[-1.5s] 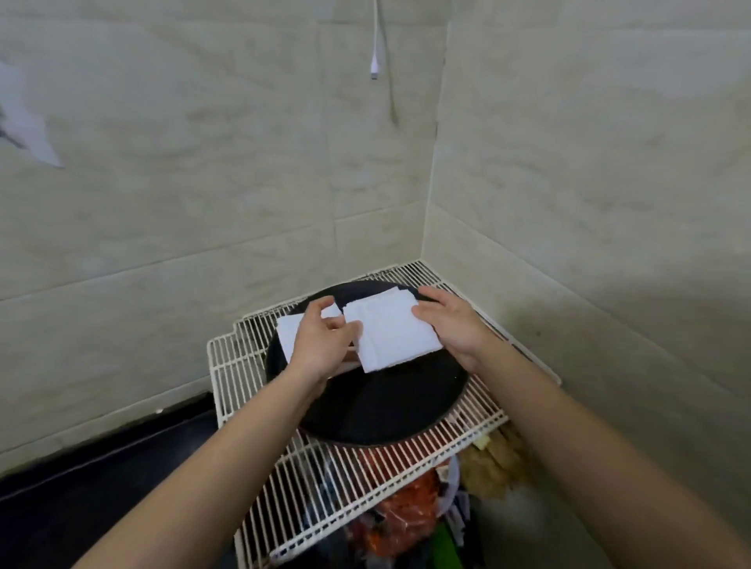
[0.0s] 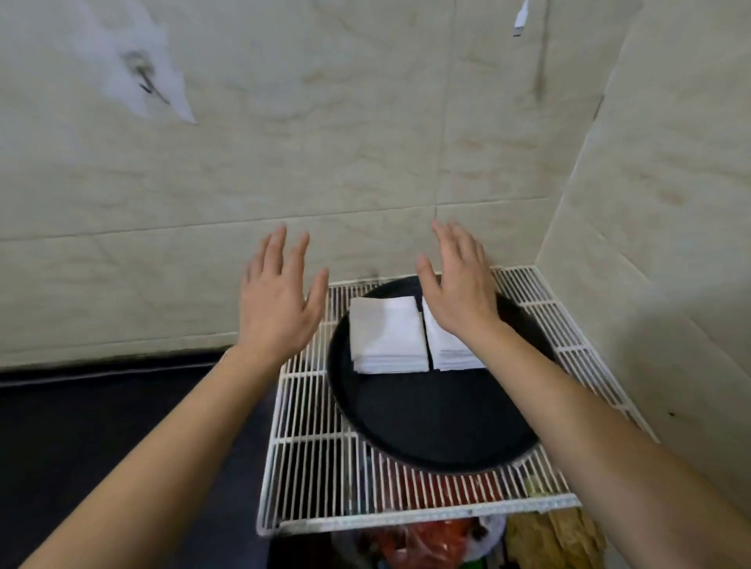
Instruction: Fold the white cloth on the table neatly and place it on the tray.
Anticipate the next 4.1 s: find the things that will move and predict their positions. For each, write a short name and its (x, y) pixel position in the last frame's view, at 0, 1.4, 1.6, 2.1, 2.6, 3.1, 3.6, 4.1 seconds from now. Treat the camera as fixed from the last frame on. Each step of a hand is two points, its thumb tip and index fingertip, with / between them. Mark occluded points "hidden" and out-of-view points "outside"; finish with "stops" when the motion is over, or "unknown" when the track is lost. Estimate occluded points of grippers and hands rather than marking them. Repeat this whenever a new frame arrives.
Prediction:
left hand: (321, 269)/(300, 236) outside outside outside outside outside outside outside
right hand: (423, 255)/(437, 224) outside outside outside outside outside outside outside

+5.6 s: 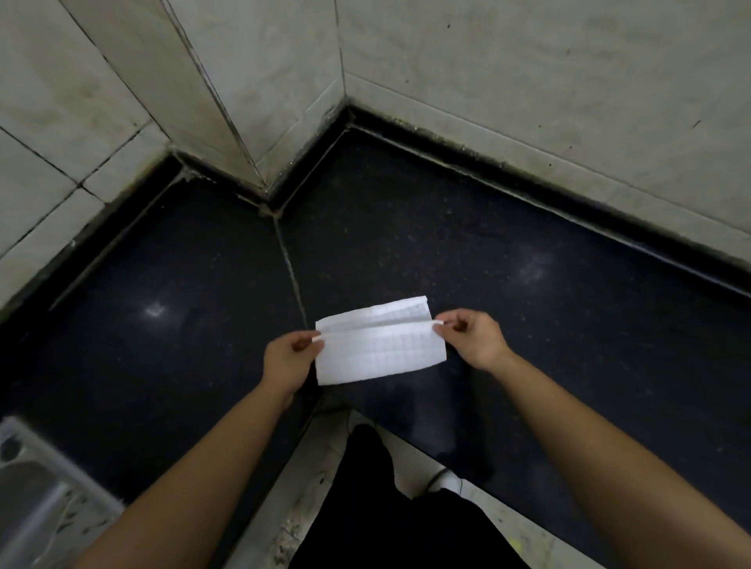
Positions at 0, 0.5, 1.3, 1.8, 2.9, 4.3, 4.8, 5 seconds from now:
white cloth: (378, 344) (378, 338) (368, 339) (379, 335) (369, 335) (341, 347) stops
left hand: (321, 343)/(320, 336) (317, 327)/(315, 325) (337, 343)/(325, 316) (354, 341)/(340, 310) (328, 322)/(307, 300) (328, 350)/(315, 319) stops
right hand: (437, 326)/(437, 321) (426, 296)/(423, 292) (369, 334)/(376, 303) (408, 325)/(420, 292) (404, 309)/(405, 302) (350, 358)/(357, 316) (358, 312)/(369, 340) (353, 326)/(374, 324)

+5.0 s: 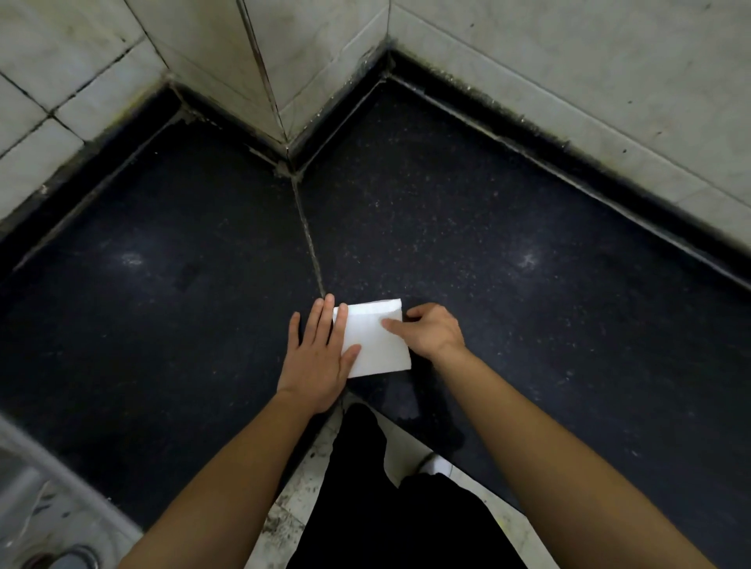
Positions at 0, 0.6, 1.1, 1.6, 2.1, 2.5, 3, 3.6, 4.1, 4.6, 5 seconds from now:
white cloth: (371, 338) (424, 298) (571, 271) outside hidden hidden hidden outside outside outside outside
left hand: (353, 342)/(337, 306) (366, 289)/(329, 265) (550, 254)/(557, 239) outside unknown
right hand: (384, 318)/(404, 316) (421, 278)/(428, 280) (611, 268)/(599, 246) outside unknown

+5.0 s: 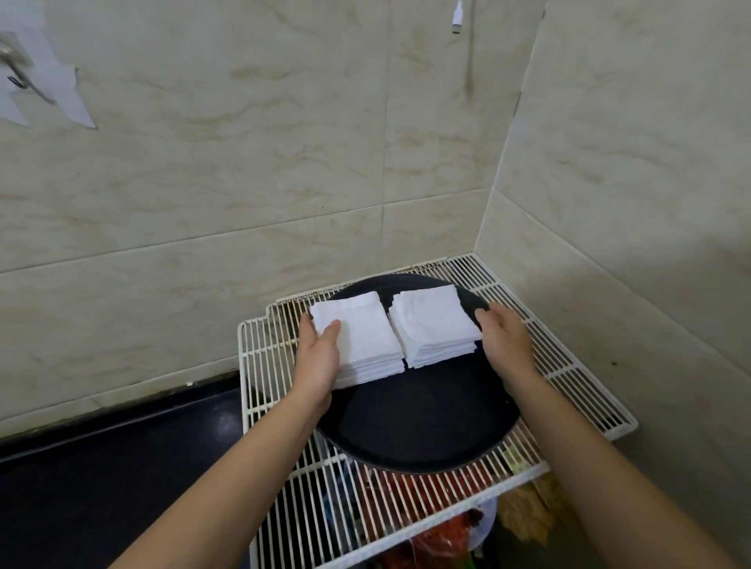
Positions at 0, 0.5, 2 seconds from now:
left hand: (336, 321)/(311, 310) (338, 335)/(330, 313) (373, 391)/(338, 305)
right hand: (477, 308)/(482, 304) (453, 327)/(458, 305) (439, 365)/(456, 299)

